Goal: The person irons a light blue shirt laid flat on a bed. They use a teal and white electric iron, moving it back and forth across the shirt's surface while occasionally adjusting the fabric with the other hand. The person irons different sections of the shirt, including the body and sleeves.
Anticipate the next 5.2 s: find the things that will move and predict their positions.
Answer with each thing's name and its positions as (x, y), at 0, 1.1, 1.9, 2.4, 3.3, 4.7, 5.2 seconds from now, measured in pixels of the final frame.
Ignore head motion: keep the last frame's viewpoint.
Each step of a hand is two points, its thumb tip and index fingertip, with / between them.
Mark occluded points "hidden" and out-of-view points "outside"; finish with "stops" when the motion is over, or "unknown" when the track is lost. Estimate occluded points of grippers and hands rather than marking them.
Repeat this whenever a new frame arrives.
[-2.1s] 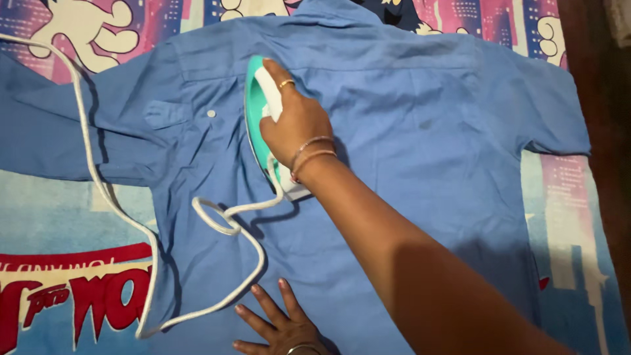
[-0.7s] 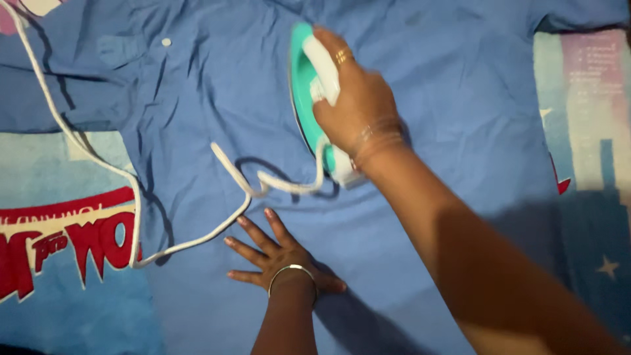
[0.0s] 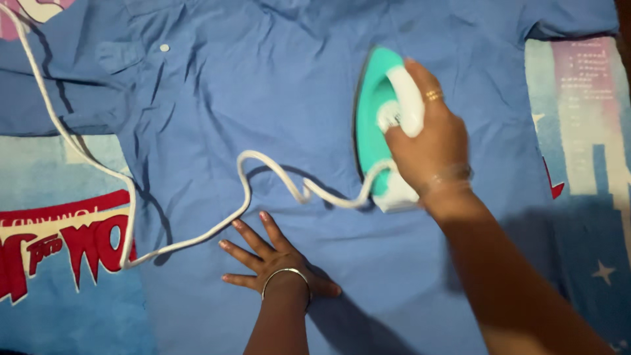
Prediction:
teal and white electric iron: (389, 128) (279, 77) (432, 128) (405, 173) (434, 200) (328, 207) (431, 191)
left hand: (339, 291)/(257, 216) (341, 290)/(263, 216) (343, 291)/(255, 219) (336, 262)/(253, 193) (282, 279)/(243, 261) (282, 281)/(246, 263) (276, 280)/(237, 260)
right hand: (392, 127)/(409, 61) (277, 64)/outside (438, 126)/(461, 61) (410, 162)/(421, 102) (440, 192)/(441, 131) (335, 214)/(322, 153) (438, 191)/(449, 127)

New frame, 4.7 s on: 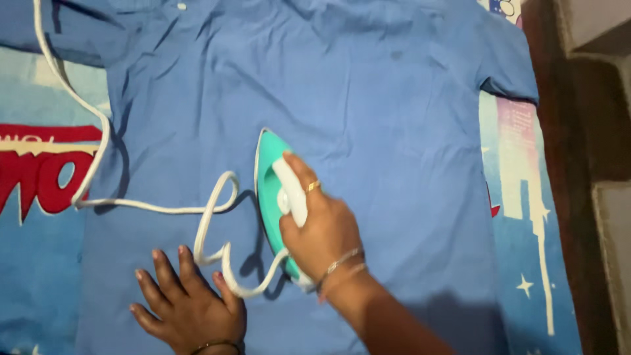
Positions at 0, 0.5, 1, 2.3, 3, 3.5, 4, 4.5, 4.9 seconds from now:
teal and white electric iron: (283, 205) (384, 209) (428, 229) (299, 260) (192, 208) (200, 189) (156, 204) (187, 184) (207, 233)
light blue shirt: (301, 163) (301, 163) (301, 163) (320, 149) (340, 146) (344, 151) (329, 142) (327, 142) (333, 153)
left hand: (220, 268)/(184, 245) (214, 266)/(174, 240) (174, 242)/(108, 228) (165, 320)/(135, 350) (177, 294)/(155, 313) (178, 294)/(157, 325) (163, 283)/(153, 285) (164, 290)/(155, 302) (184, 292)/(163, 314)
right hand: (289, 212)/(288, 149) (391, 210)/(413, 152) (441, 227)/(466, 174) (310, 267)/(322, 203) (162, 217)/(114, 176) (191, 195)/(141, 131) (146, 221)/(119, 161) (177, 200)/(186, 172) (217, 259)/(220, 213)

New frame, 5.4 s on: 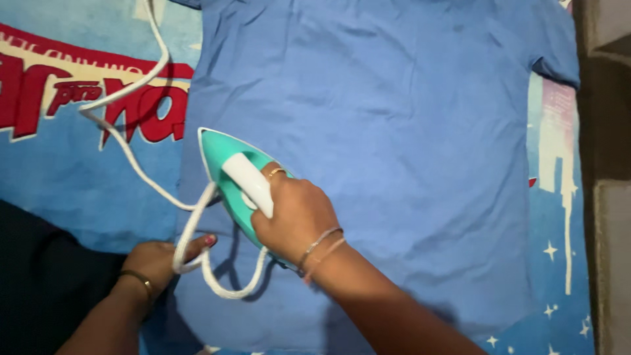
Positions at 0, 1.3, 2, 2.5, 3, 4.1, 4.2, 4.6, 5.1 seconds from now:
teal and white electric iron: (249, 194) (249, 211) (241, 230) (229, 162) (234, 149) (175, 192) (162, 168) (202, 146) (236, 186)
left hand: (212, 241)/(187, 269) (208, 231)/(181, 253) (206, 233)/(185, 256) (194, 232)/(163, 244) (194, 231)/(161, 255) (182, 233)/(155, 243) (183, 230)/(153, 242) (184, 238)/(152, 266) (194, 229)/(170, 250)
right hand: (262, 209)/(263, 174) (262, 225)/(268, 194) (250, 246)/(256, 216) (236, 161)/(243, 134) (239, 144)/(248, 118) (187, 193)/(171, 165) (168, 158)/(151, 125) (206, 138)/(205, 107) (245, 186)/(248, 159)

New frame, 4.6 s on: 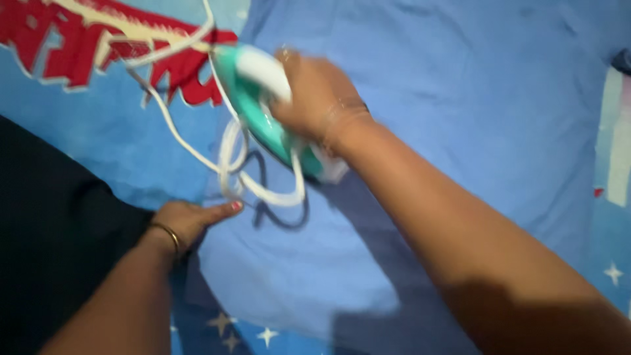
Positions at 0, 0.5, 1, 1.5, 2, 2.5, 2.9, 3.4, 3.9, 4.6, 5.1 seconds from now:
teal and white electric iron: (271, 110) (303, 150) (289, 122) (312, 104) (275, 136) (283, 112) (275, 137) (267, 155) (240, 137) (271, 140) (330, 175)
light blue shirt: (419, 108) (426, 99) (396, 82) (439, 100) (426, 106) (425, 81) (418, 94) (418, 95) (417, 97) (427, 81) (462, 53)
left hand: (238, 206)/(204, 231) (248, 199)/(221, 218) (247, 202)/(205, 224) (245, 211)/(220, 220) (250, 192)/(223, 207) (246, 194)/(215, 212) (246, 198)/(222, 207) (244, 201)/(220, 210) (239, 202)/(219, 214) (227, 192)/(202, 201) (308, 232)/(238, 174)
right hand: (277, 102)/(277, 72) (313, 151)/(317, 124) (294, 147)/(301, 99) (296, 108)/(312, 74) (287, 136)/(294, 100) (295, 110)/(302, 79) (286, 132)/(291, 107) (277, 164)/(282, 124) (259, 140)/(246, 101) (281, 145)/(291, 96) (339, 172)/(352, 145)

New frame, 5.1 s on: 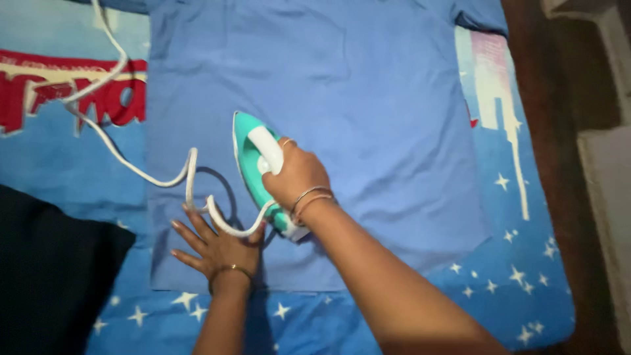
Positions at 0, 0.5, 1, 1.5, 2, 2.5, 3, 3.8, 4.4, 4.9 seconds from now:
teal and white electric iron: (266, 175) (287, 175) (244, 136) (242, 128) (272, 152) (289, 145) (278, 103) (287, 139) (291, 157) (270, 143)
left hand: (264, 222)/(198, 190) (277, 275)/(209, 208) (279, 280)/(211, 216) (277, 287)/(211, 223) (274, 288)/(209, 220) (248, 276)/(211, 230) (289, 292)/(219, 225) (288, 287)/(215, 215) (184, 160)/(172, 181) (182, 168)/(173, 192)
right hand: (271, 171)/(278, 150) (290, 180)/(297, 158) (247, 145)/(250, 114) (242, 136)/(247, 111) (275, 161)/(279, 133) (291, 159)/(296, 140) (280, 100)/(289, 79) (290, 135)/(300, 112) (297, 158)/(305, 141) (277, 152)/(282, 132)

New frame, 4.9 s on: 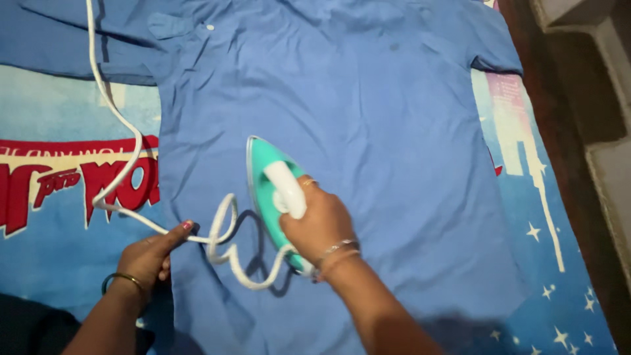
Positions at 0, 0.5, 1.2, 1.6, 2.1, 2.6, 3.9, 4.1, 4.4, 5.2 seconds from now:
teal and white electric iron: (281, 204) (266, 202) (314, 186) (267, 171) (266, 227) (331, 195) (381, 195) (385, 202) (373, 214) (313, 148)
light blue shirt: (325, 148) (336, 159) (330, 158) (336, 164) (335, 173) (327, 156) (333, 155) (343, 158) (332, 167) (339, 145)
left hand: (188, 227)/(178, 253) (185, 223)/(176, 260) (179, 223)/(178, 253) (182, 221)/(179, 250) (180, 226)/(175, 258) (171, 217)/(171, 251) (182, 215)/(183, 246) (189, 215)/(189, 244) (175, 235)/(159, 255) (375, 341)/(291, 272)
right hand: (289, 215)/(293, 190) (269, 204)/(279, 180) (314, 180)/(327, 165) (269, 164)/(274, 141) (278, 235)/(283, 213) (336, 195)/(350, 181) (385, 191)/(399, 179) (391, 201)/(407, 191) (372, 203)/(390, 192) (314, 143)/(312, 120)

